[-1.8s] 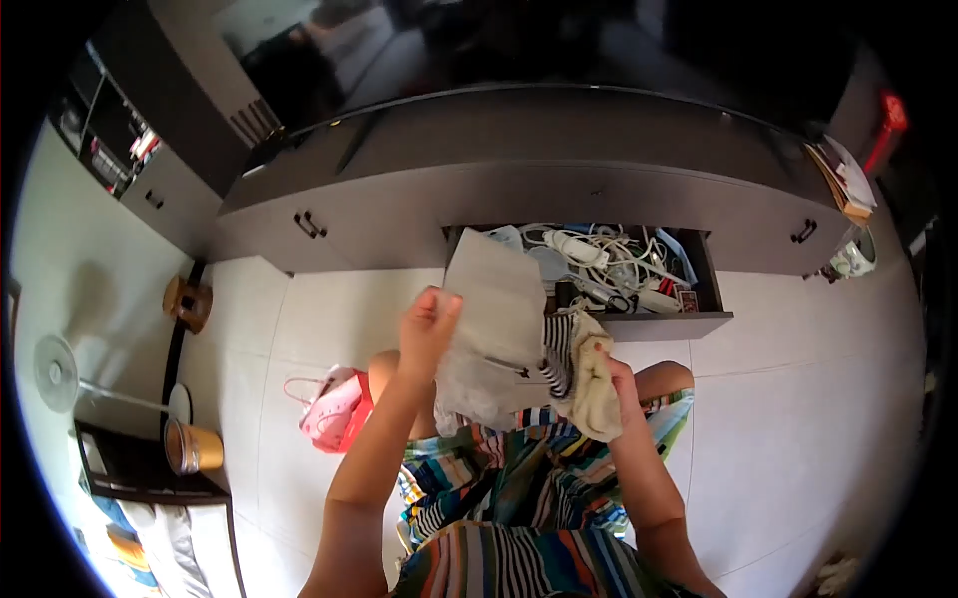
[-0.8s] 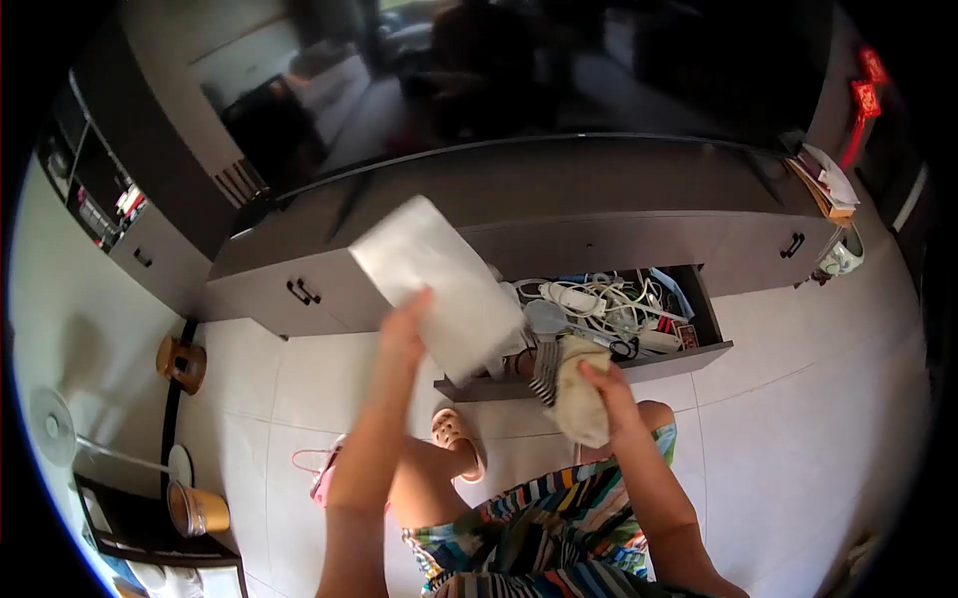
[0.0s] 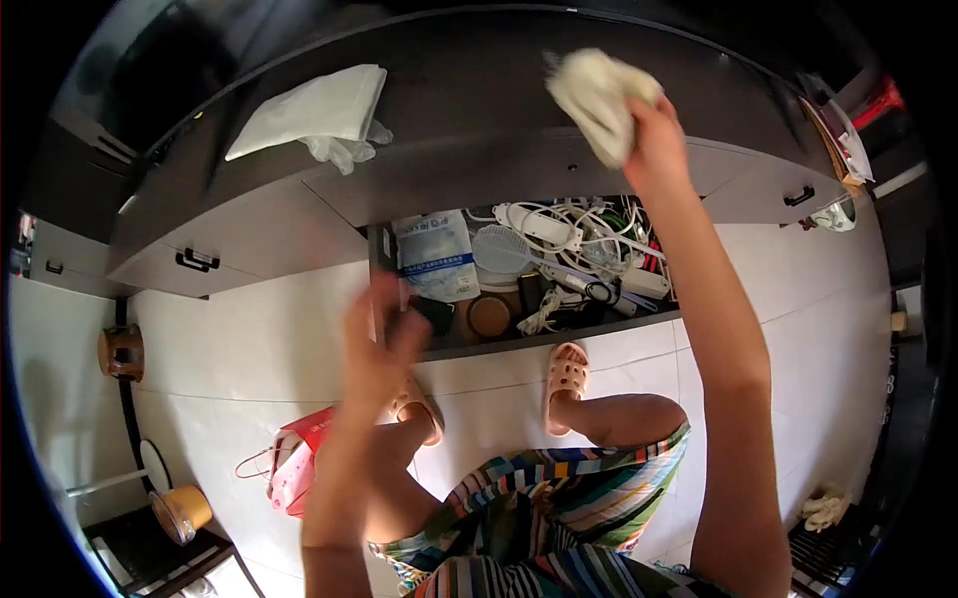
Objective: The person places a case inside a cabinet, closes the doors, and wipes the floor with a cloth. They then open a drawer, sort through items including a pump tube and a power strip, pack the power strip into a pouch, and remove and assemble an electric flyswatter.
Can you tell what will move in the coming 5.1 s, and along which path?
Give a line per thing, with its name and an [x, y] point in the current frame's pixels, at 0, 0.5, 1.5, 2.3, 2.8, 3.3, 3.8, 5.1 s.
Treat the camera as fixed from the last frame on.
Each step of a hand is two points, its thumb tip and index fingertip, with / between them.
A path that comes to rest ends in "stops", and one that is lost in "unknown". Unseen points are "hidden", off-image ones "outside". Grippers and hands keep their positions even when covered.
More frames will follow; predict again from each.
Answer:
cream and striped cloth bundle: [600, 102] [536, 81] stops
siphon pump tube with blue bulb: hidden hidden [562, 211] [581, 217] [625, 284] [725, 325] [642, 534] outside
left hand: [401, 314]/[385, 287] [453, 368]/[450, 349] [470, 375]/[465, 356] [476, 376]/[466, 355] [485, 399]/[483, 383] [472, 415]/[464, 397] [560, 507]/[571, 482] unknown
right hand: [626, 98]/[625, 81] [561, 235]/[563, 214] [542, 323]/[553, 323] [653, 255]/[650, 250] [734, 310]/[745, 315] [870, 365]/[877, 360] [698, 546]/[696, 523] [578, 569]/[590, 544]

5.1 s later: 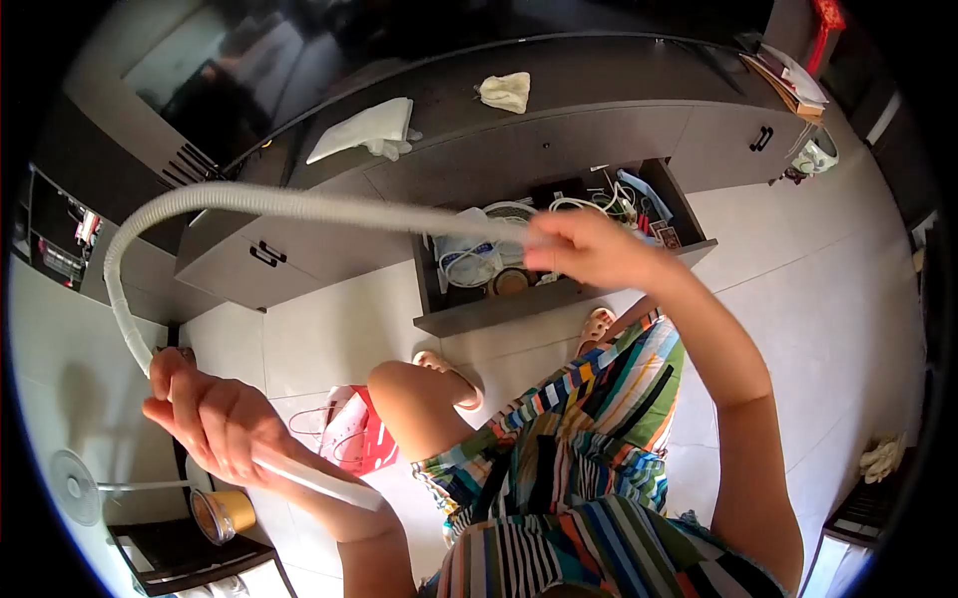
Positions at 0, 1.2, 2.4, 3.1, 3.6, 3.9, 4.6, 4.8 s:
white drawstring pouch: [367, 127] [367, 127] [362, 127] [376, 129] [492, 313] [516, 319] [513, 334] [509, 348]
siphon pump tube with blue bulb: [299, 206] [320, 332] [579, 244] [563, 276] [555, 385] [572, 368] [593, 354] [597, 354]
left hand: [152, 393]/[170, 395] [209, 389]/[215, 363] [413, 120]/[394, 110] [302, 145]/[279, 146] [484, 358]/[470, 366] [488, 372]/[464, 373] [472, 363]/[457, 336] [471, 341]/[458, 337]
right hand: [533, 264]/[540, 254] [532, 308]/[540, 298] [569, 259]/[565, 258] [542, 261]/[525, 248] [519, 356]/[520, 342] [544, 344]/[541, 330] [560, 333]/[562, 311] [566, 323]/[569, 302]

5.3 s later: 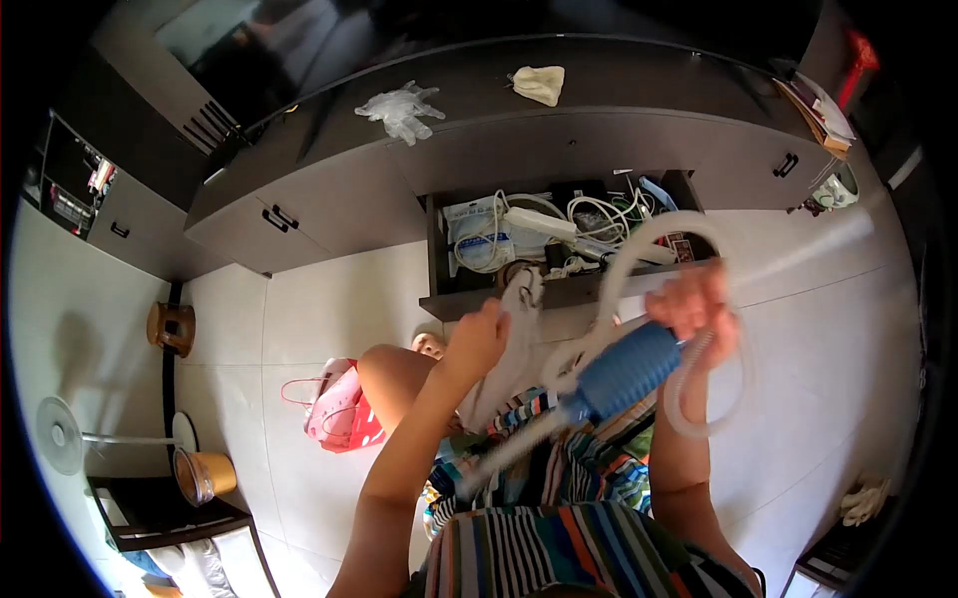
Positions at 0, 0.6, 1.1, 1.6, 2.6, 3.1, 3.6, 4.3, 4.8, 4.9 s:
white drawstring pouch: [506, 347] [518, 275] [505, 340] [604, 456] stops
siphon pump tube with blue bulb: [636, 351] [599, 368] [638, 354] [616, 392] [314, 177] [317, 234] [517, 245] [530, 247] [458, 268] [481, 279]
left hand: [514, 320]/[499, 323] [505, 315]/[503, 301] [450, 349]/[454, 329] [482, 350]/[488, 327] [268, 231]/[306, 242] [260, 183]/[281, 163] [517, 338]/[520, 308] [537, 285]/[549, 267] [437, 238]/[448, 237] [452, 245]/[464, 245]
right hand: [708, 314]/[702, 307] [562, 329]/[562, 308] [636, 311]/[630, 275] [582, 346]/[542, 343] [443, 300]/[433, 291] [516, 364]/[513, 338] [542, 271]/[574, 222] [552, 168]/[524, 193] [549, 356]/[533, 368] [587, 319]/[559, 328]

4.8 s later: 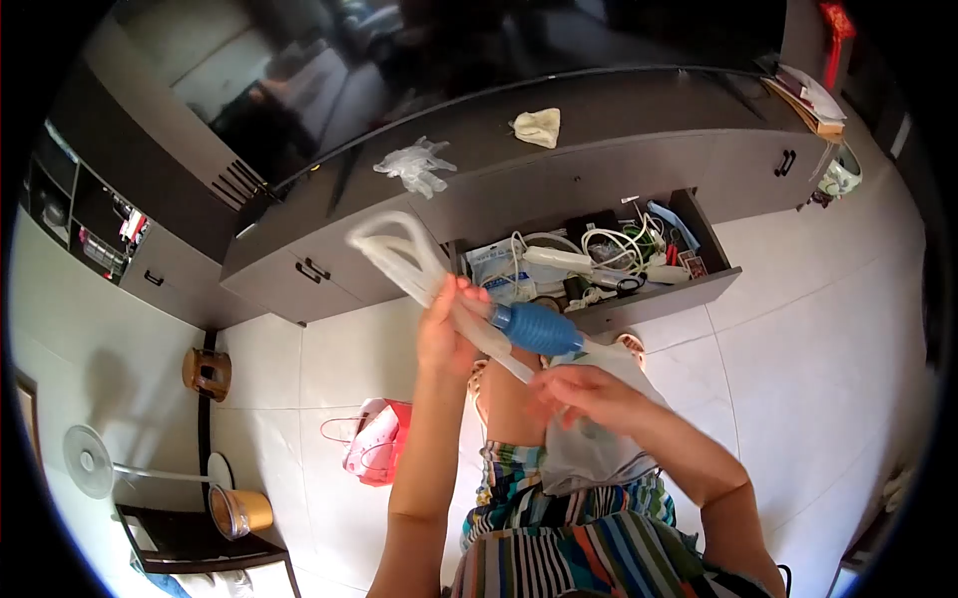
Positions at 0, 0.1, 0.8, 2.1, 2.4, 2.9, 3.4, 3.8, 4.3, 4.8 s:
white drawstring pouch: [602, 441] [602, 441] [602, 441] [635, 380] [575, 374] [573, 356] [585, 357] [590, 341] [594, 364] [554, 351]
siphon pump tube with blue bulb: [472, 303] [492, 311] [570, 326] [671, 480] [633, 417] [608, 354] [600, 379] [607, 353] [593, 368] [580, 368]
left hand: [451, 280]/[461, 278] [464, 285]/[476, 284] [561, 363]/[547, 336] [598, 434]/[628, 410] [588, 445]/[629, 425] [561, 423]/[574, 399] [594, 431]/[595, 418] [563, 416]/[554, 416] [559, 408]/[552, 403] [547, 392]/[560, 381]
right hand: [553, 372]/[542, 385] [588, 339]/[565, 349] [555, 371]/[576, 318] [654, 477]/[638, 465] [635, 365]/[620, 356] [599, 340]/[598, 323] [596, 360]/[592, 344] [613, 333]/[610, 322] [591, 351]/[594, 342] [582, 375]/[583, 376]

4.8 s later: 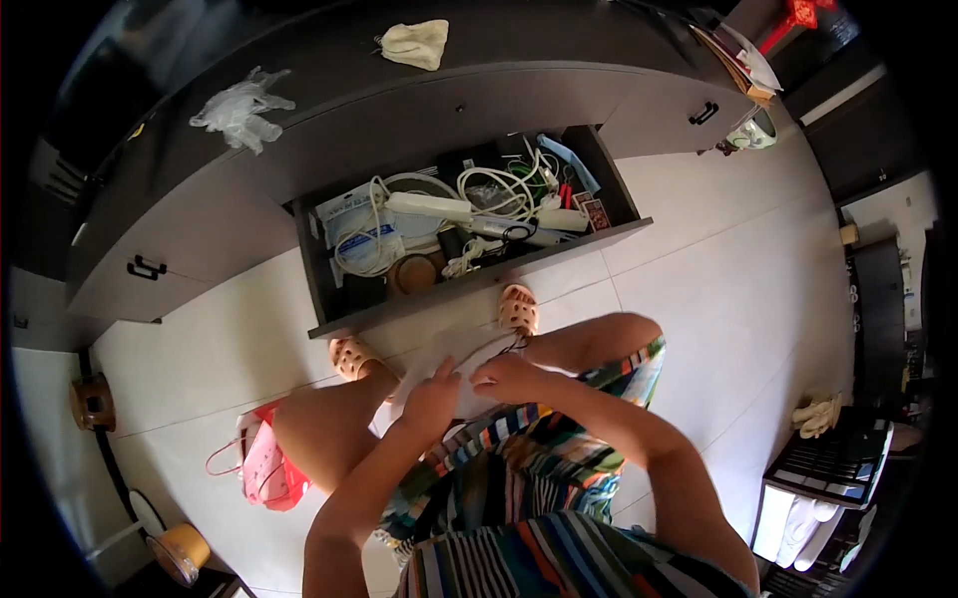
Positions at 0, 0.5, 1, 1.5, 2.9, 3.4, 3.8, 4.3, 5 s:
white drawstring pouch: [457, 374] [467, 342] [458, 334] [488, 368] hidden hidden hidden hidden [436, 348]
light blue cloth: [570, 161] [565, 156] [589, 170] [587, 295] [216, 486] [250, 496] [250, 496] [260, 490] [274, 489]
left hand: [446, 399]/[459, 382] [446, 380]/[448, 353] [451, 374]/[454, 347] [468, 391]/[475, 361] [463, 393]/[450, 373] [447, 412]/[437, 391] [445, 409]/[435, 387] [439, 412]/[432, 389] [465, 397]/[463, 368]
right hand: [485, 373]/[485, 369] [583, 186]/[583, 175] [601, 170]/[601, 156] [599, 284]/[597, 257] [207, 477]/[208, 469] [257, 475]/[263, 471] [251, 473]/[253, 474] [272, 476]/[273, 478] [292, 399]/[280, 391]

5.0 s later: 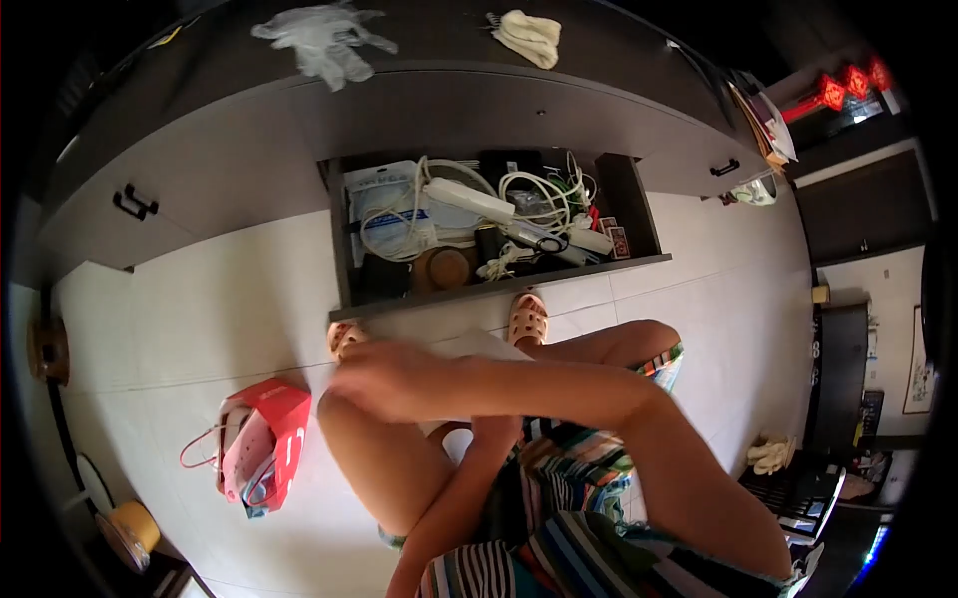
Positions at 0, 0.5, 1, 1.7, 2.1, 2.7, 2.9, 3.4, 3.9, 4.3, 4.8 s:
white drawstring pouch: [482, 351] [485, 343] [487, 339] [503, 320] [524, 332] [503, 336] [504, 335] [499, 330] [494, 335] [482, 347] [473, 349]
bundled white cable with plug: [504, 260] [506, 258] [529, 227] [494, 341] [483, 371] [641, 229] [650, 229] [608, 207] [594, 209] stops
small white power strip: [590, 241] [590, 241] [590, 241] [590, 241] [590, 241] [590, 241] [590, 241] [590, 241] [606, 227] stops
left hand: [509, 405]/[510, 375] [502, 387]/[507, 354] [498, 381]/[499, 344] [497, 369]/[484, 330] [500, 374]/[489, 336] [491, 376]/[487, 341] [489, 373]/[488, 338] [491, 367]/[486, 336] [489, 374]/[486, 343] [486, 385]/[477, 364] [495, 391]/[488, 378]
right hand: [357, 405]/[340, 394] [549, 256]/[541, 250] [538, 226]/[543, 218] [505, 338]/[504, 331] [488, 376]/[490, 366] [647, 235]/[646, 231] [656, 222]/[655, 219] [614, 231]/[614, 214] [618, 242]/[617, 221] [598, 236]/[596, 214] [522, 228]/[519, 192]

